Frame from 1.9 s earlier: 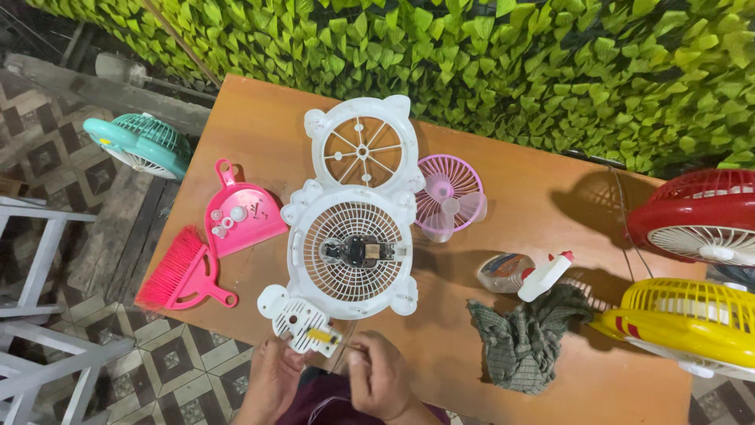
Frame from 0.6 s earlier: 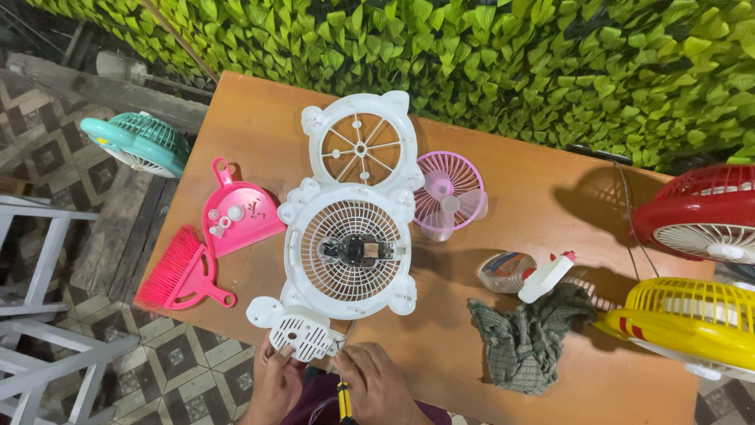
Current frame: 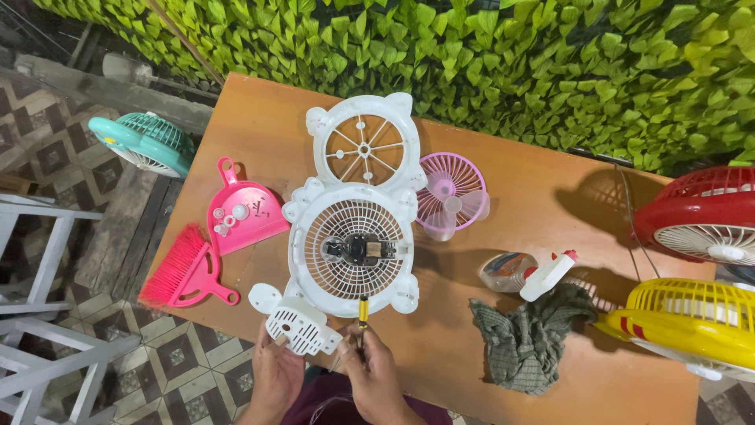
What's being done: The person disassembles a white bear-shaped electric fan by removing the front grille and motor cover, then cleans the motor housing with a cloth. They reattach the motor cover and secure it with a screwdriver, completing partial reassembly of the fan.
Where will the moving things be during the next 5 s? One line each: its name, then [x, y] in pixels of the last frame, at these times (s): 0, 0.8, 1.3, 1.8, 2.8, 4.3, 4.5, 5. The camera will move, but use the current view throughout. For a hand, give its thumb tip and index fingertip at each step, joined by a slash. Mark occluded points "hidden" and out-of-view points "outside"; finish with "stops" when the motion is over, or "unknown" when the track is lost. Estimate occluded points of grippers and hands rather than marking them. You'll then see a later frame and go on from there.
white slotted motor cover: [294, 322] [304, 321] [290, 317] [304, 315] [424, 321] [265, 312] [237, 251] [273, 187]
yellow and black screwdriver: [362, 321] [317, 387] [320, 373] [339, 352] [437, 343] [278, 332] [334, 332] [435, 349]
left hand: [284, 337]/[285, 307] [284, 343]/[315, 315] [262, 325]/[306, 292] [279, 319]/[321, 302] [252, 236]/[263, 238] [250, 338]/[265, 319] [234, 275]/[230, 255] [273, 205]/[242, 174]
right hand: [342, 345]/[341, 337] [327, 371]/[337, 345] [343, 389]/[346, 376] [343, 379]/[354, 362] [426, 365]/[438, 355] [273, 374]/[295, 337] [333, 367]/[346, 348] [435, 377]/[435, 362]

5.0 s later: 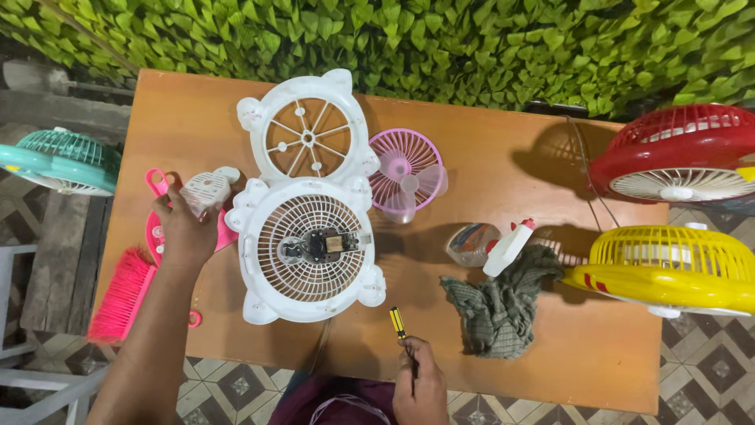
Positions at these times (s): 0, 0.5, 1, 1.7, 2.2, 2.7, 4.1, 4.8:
white slotted motor cover: [208, 190] [221, 181] [230, 181] stops
yellow and black screwdriver: [401, 331] [410, 312] [402, 286] [409, 278] [409, 278] [416, 271] [308, 269] [307, 267]
white fan housing with motor: [309, 247] [309, 247] [314, 248] [312, 254] [316, 252] [302, 271] stops
left hand: [213, 209]/[170, 182] [230, 214]/[190, 186] [275, 305]/[272, 291] [299, 314]/[299, 311] [295, 312]/[289, 302] [282, 318]/[287, 316] [282, 310]/[281, 307] [282, 310]/[281, 305]
right hand: [407, 356]/[406, 342] [411, 342]/[415, 325] [411, 312]/[417, 298] [474, 295]/[475, 274] [433, 288]/[441, 270] [414, 286]/[426, 276] [313, 275]/[313, 257] [310, 278]/[312, 260]

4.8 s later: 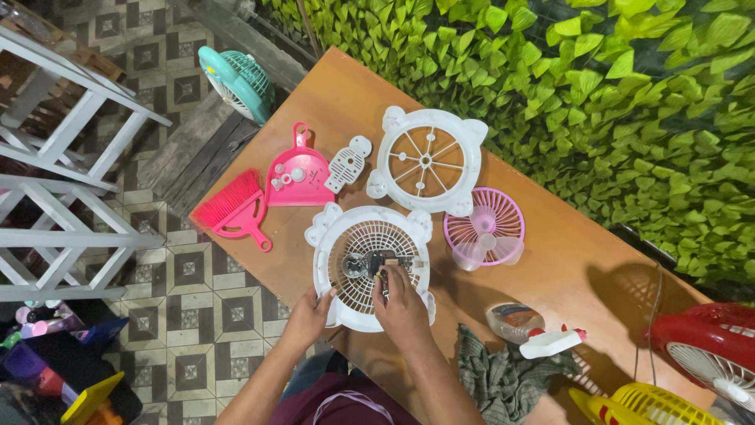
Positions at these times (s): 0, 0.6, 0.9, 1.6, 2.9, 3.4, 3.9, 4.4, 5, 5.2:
yellow and black screwdriver: [383, 273] [378, 278] hidden hidden hidden hidden hidden hidden hidden [389, 258]
right hand: [377, 281]/[386, 268] [369, 286]/[377, 278] [368, 285]/[377, 277] [370, 290]/[370, 276] [374, 300]/[370, 284] [368, 276]/[374, 272] [351, 275]/[371, 287] [363, 280]/[378, 268] [346, 272]/[373, 280] [382, 249]/[393, 266]

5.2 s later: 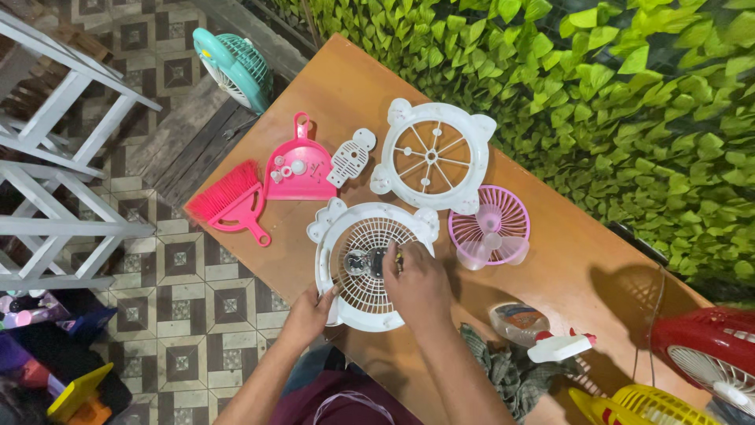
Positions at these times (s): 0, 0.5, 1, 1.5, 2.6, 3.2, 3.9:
yellow and black screwdriver: [399, 259] [389, 255] hidden hidden [417, 245] [409, 243] hidden
right hand: [390, 249]/[401, 266] [380, 251]/[393, 266] [373, 253]/[389, 267] [364, 252]/[391, 254] [407, 243]/[417, 236] [400, 245]/[410, 235] [378, 253]/[400, 263]

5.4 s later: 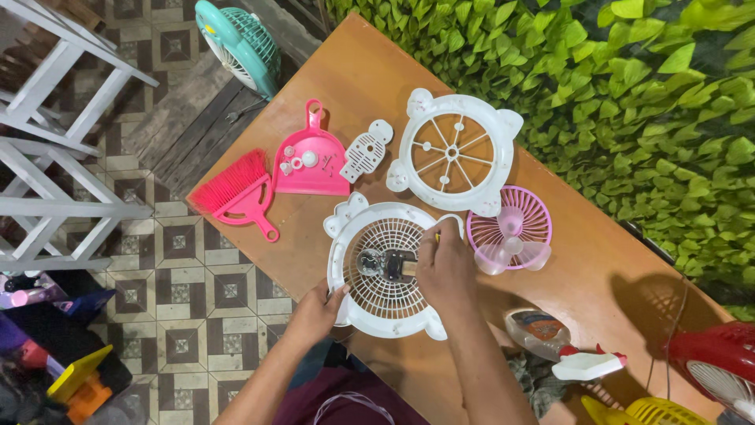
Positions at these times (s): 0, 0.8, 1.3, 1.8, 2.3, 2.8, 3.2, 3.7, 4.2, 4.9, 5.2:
yellow and black screwdriver: [436, 236] hidden hidden hidden [416, 267] [404, 314] [434, 341] [484, 380] [477, 378] [486, 378] [493, 374]
left hand: [345, 286]/[342, 283] [344, 288]/[342, 287] [345, 287]/[341, 284] [345, 287]/[343, 282] [345, 286]/[341, 283] [373, 320]/[372, 298] [353, 291]/[355, 281] [318, 196]/[314, 191] [334, 177]/[327, 173] [318, 254]/[328, 256] [330, 264]/[345, 258]
right hand: [429, 236]/[433, 236] [399, 261]/[407, 259] [402, 265]/[404, 260] [403, 265]/[402, 259] [405, 261]/[409, 255] [383, 305]/[381, 304] [419, 332]/[417, 315] [468, 374]/[488, 364] [458, 380]/[479, 368] [461, 380]/[484, 362] [471, 378]/[498, 365]

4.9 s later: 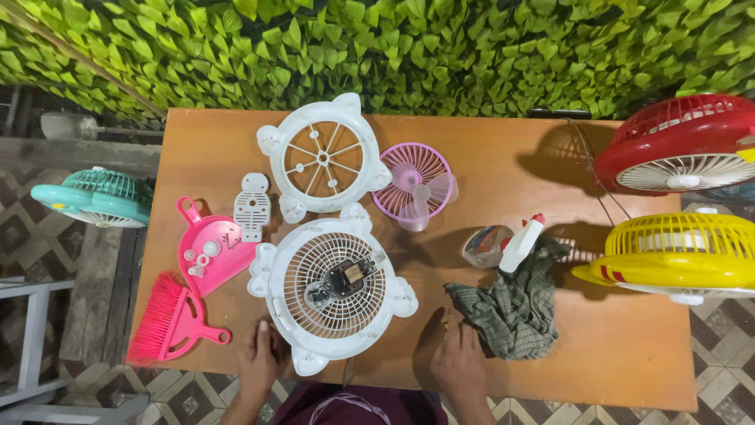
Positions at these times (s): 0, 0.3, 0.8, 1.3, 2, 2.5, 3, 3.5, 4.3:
yellow and black screwdriver: [447, 323] [443, 317] [424, 354] stops
gray-green checked cloth: [511, 309] [511, 309] [486, 302] [385, 292] [373, 224] [369, 238] [278, 273] [280, 283] [332, 323]
left hand: [264, 323]/[277, 318] [278, 324]/[292, 309] [296, 316]/[303, 312] [292, 316]/[295, 315] [293, 311]/[299, 320] [296, 313]/[296, 325] [289, 326]/[281, 299] [288, 325]/[277, 299] [275, 327]/[273, 298]
right hand: [446, 339]/[453, 311] [449, 332]/[459, 305] [474, 337]/[511, 319] [379, 339]/[388, 311] [354, 256]/[356, 238] [339, 277]/[344, 256] [255, 311]/[257, 292] [271, 320]/[267, 310] [325, 382]/[326, 373]

